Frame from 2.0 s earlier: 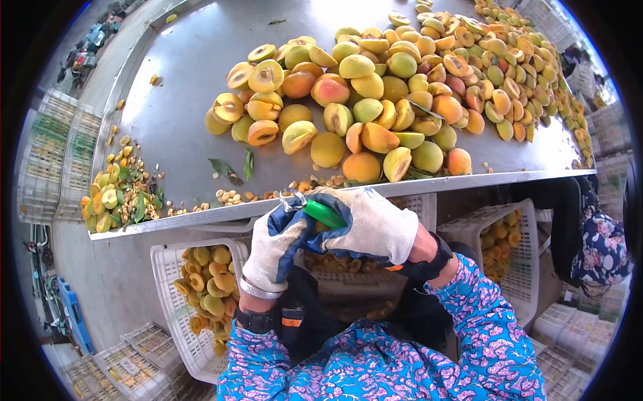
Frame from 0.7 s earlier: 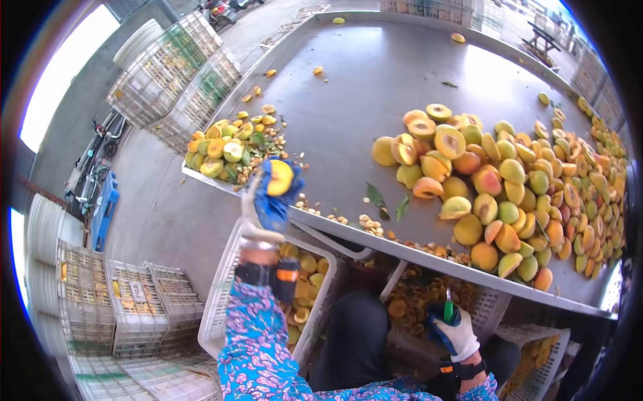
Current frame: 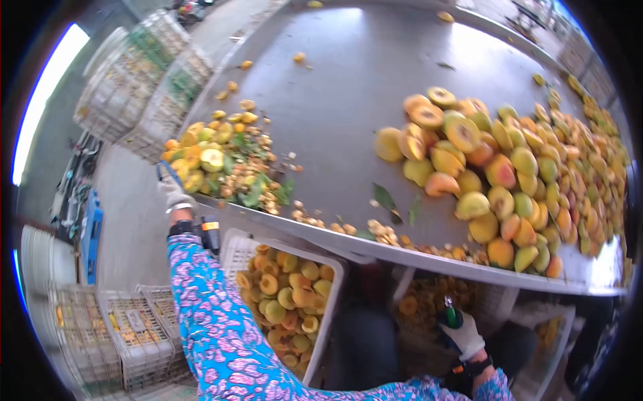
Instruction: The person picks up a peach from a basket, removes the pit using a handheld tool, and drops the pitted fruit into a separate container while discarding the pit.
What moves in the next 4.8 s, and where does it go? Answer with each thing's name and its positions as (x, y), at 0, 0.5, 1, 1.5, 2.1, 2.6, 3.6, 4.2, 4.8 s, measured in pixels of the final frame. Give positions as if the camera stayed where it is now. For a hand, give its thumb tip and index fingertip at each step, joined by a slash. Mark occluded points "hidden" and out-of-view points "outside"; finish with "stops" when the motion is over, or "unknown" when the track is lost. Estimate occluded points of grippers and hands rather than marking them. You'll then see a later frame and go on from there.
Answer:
green-handled pitting tool: (450, 314) (474, 322) (421, 297) (411, 298) (407, 298) (451, 298) (437, 369) (429, 365) (460, 341)
yellow peach half: (408, 305) (408, 305) (408, 305) (404, 306) (399, 307) (437, 300) (446, 369) (442, 362) (447, 347)
left hand: (163, 164)/(169, 163) (177, 161)/(177, 165) (162, 174)/(158, 180) (270, 264)/(259, 239) (418, 276)/(413, 257) (430, 290)/(427, 267) (446, 355)/(463, 346) (451, 353)/(453, 346) (446, 327)/(462, 325)
right hand: (439, 327)/(442, 318) (464, 331)/(463, 326) (417, 303)/(421, 299) (409, 310)/(414, 300) (405, 310)/(407, 303) (444, 299)/(436, 304) (428, 378)/(444, 366) (418, 372)/(418, 365) (452, 351)/(447, 350)

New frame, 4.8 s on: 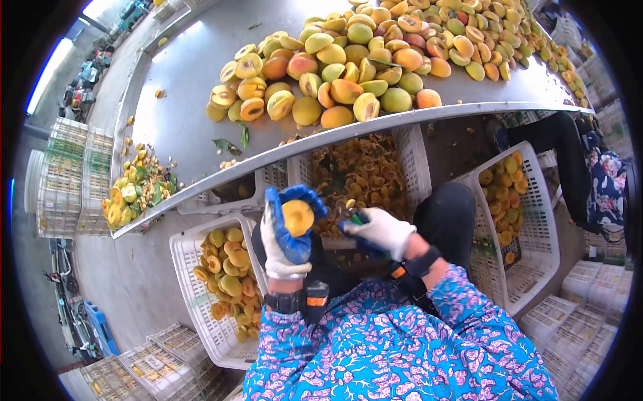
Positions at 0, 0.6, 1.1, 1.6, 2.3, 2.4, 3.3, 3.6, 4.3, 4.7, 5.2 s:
green-handled pitting tool: (356, 218) (366, 231) (370, 216) (363, 216) (301, 199) (302, 203) (314, 214) (322, 219) (312, 213) (318, 215) (323, 219)
yellow peach half: (279, 103) (279, 103) (258, 109) (238, 168) (283, 186) (285, 187) (307, 199) (314, 206) (302, 203) (306, 202) (313, 207)
left hand: (267, 196)/(300, 191) (259, 137)/(242, 115) (243, 101)/(249, 97) (193, 159)/(218, 136) (254, 161)/(269, 149) (256, 163)/(271, 152) (293, 169)/(308, 180) (312, 175)/(323, 193) (284, 170)/(310, 181) (291, 165)/(318, 181) (303, 167)/(324, 187)
right hand: (348, 229)/(354, 234) (361, 240)/(364, 241) (364, 228)/(365, 230) (359, 230)/(365, 225) (304, 215)/(313, 201) (302, 217)/(313, 204) (306, 232)/(308, 232) (316, 232)/(320, 243) (312, 225)/(310, 235) (315, 228)/(318, 239) (319, 233)/(323, 243)

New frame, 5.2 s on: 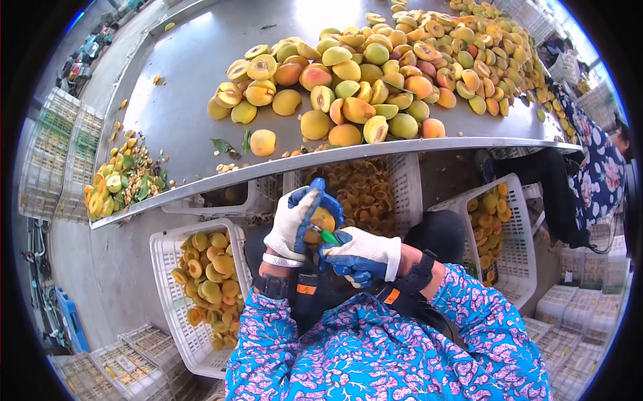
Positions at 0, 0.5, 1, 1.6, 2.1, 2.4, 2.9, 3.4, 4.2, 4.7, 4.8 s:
green-handled pitting tool: (328, 237) (317, 231) (318, 237) (339, 244) (343, 243) (373, 211) (359, 239) (355, 243) (295, 229) stops
yellow peach half: (320, 224) (313, 214) (315, 220) (328, 235) (324, 238) (305, 217) (197, 271) hidden hidden hidden hidden
orange peach half: (263, 142) (263, 142) (263, 142) (263, 142) (263, 142) (263, 142) (263, 142) (267, 138) (269, 206) (271, 213) (275, 213)
left hand: (316, 183)/(332, 205) (297, 180)/(316, 194) (302, 189)/(321, 204) (344, 202)/(345, 218) (334, 198)/(341, 215) (277, 178)/(314, 186) (183, 250)/(185, 240) (277, 146)/(256, 127) (238, 195)/(265, 176) (242, 200)/(272, 182) (245, 199)/(273, 182)
right hand: (323, 251)/(325, 261) (313, 244)/(317, 252) (321, 244)/(316, 264) (339, 255)/(340, 272) (344, 258)/(351, 250) (360, 227)/(373, 212) (355, 244)/(363, 244) (354, 250)/(361, 243) (294, 245)/(303, 232) stops

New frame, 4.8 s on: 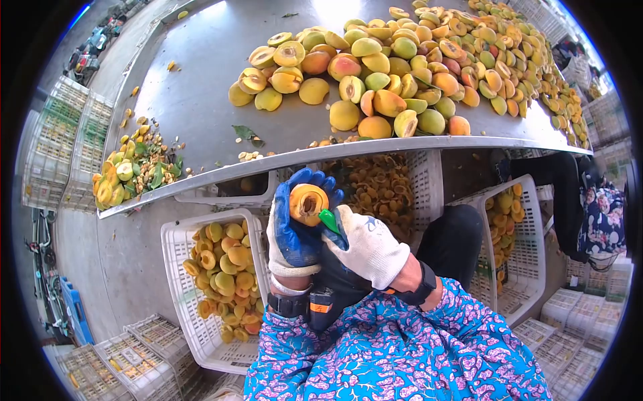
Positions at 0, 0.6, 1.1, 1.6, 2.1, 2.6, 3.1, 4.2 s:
green-handled pitting tool: (329, 221) (343, 186) (332, 222) (326, 230) (348, 232) (346, 236) (346, 234) (359, 243)
orange peach half: (308, 204) (317, 200) (306, 209) (314, 215) (336, 216) (336, 219) (335, 218) (347, 228)
left hand: (277, 188)/(307, 172) (317, 193)/(314, 170) (277, 189)/(305, 171) (289, 185)/(318, 189) (332, 179)/(349, 198) (325, 181)/(345, 201) (318, 178)/(343, 199) (358, 188)/(365, 214)
right hand: (324, 237)/(339, 222) (330, 198)/(335, 193) (326, 237)/(340, 225) (323, 246)/(333, 229) (340, 251)/(343, 252) (340, 257)/(343, 265) (340, 254)/(341, 258) (356, 257)/(354, 268)

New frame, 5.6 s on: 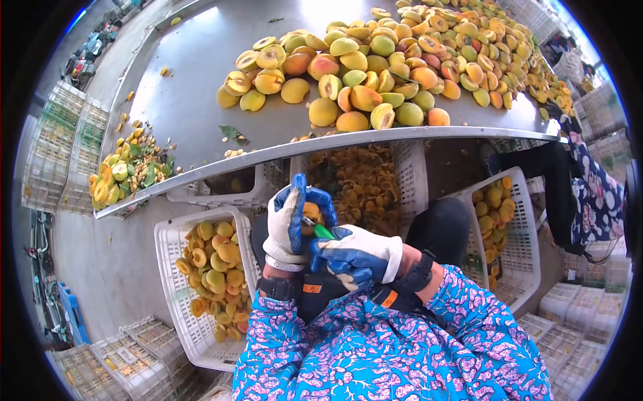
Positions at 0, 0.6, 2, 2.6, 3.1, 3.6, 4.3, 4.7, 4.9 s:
green-handled pitting tool: (323, 232) (327, 235) (353, 210) (321, 204) (325, 203) (377, 194) (362, 229) (370, 215) (367, 198)
orange peach half: (310, 217) (322, 219) (316, 194) (315, 190) (313, 193) (310, 196) hidden hidden hidden
yellow peach half: (323, 112) (323, 112) (323, 112) (323, 112) (323, 112) (323, 112) (323, 112) (305, 99) (275, 135)
left hand: (301, 180)/(325, 201) (324, 182)/(337, 207) (291, 160)/(317, 170) (292, 164)/(323, 173) (308, 165)/(331, 180) (281, 163)/(317, 164) (322, 116)/(308, 98) (319, 97)/(309, 90) (250, 124)/(281, 110)
right hand: (319, 244)/(322, 265) (333, 241)/(328, 262) (361, 220)/(369, 215) (321, 214)/(323, 196) (327, 221)/(317, 200) (369, 205)/(382, 198) (360, 238)/(365, 231) (366, 223)/(372, 219) (361, 213)/(367, 211)

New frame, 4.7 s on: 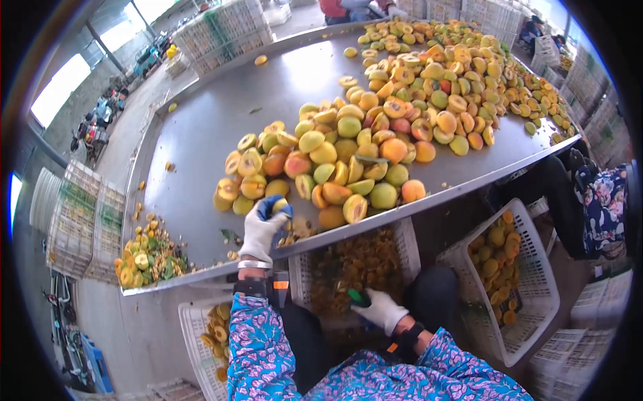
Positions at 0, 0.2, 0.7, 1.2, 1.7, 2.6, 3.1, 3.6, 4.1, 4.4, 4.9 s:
green-handled pitting tool: (357, 297) (348, 285) (291, 309) (310, 309) (303, 320) (310, 331) (300, 324) (336, 305) (349, 302) (348, 303) (345, 291)
yellow peach half: (280, 208) (254, 251) (271, 295) (296, 295) (292, 306) (300, 319) (292, 311) (278, 287) hidden hidden hidden
yellow peach half: (228, 188) (228, 188) (228, 188) (228, 188) (228, 188) (228, 188) (228, 188) (228, 188) (228, 188) (228, 188) (212, 225)
left hand: (288, 208)/(282, 198) (231, 249)/(254, 231) (239, 283)/(270, 273) (280, 276)/(300, 281) (281, 287)/(295, 290) (301, 291)/(315, 302) (282, 284)/(299, 298) (263, 258)/(286, 269) (201, 314)/(197, 311) (212, 207)/(200, 201) (196, 226)/(209, 218)
right hand: (353, 304)/(360, 298) (343, 300)/(350, 296) (293, 324)/(300, 309) (312, 326)/(321, 313) (297, 336)/(303, 336) (315, 339)/(319, 350) (310, 331)/(299, 347) (342, 312)/(330, 330) (350, 307)/(359, 307) (345, 310)/(356, 308) (339, 303)/(346, 299)

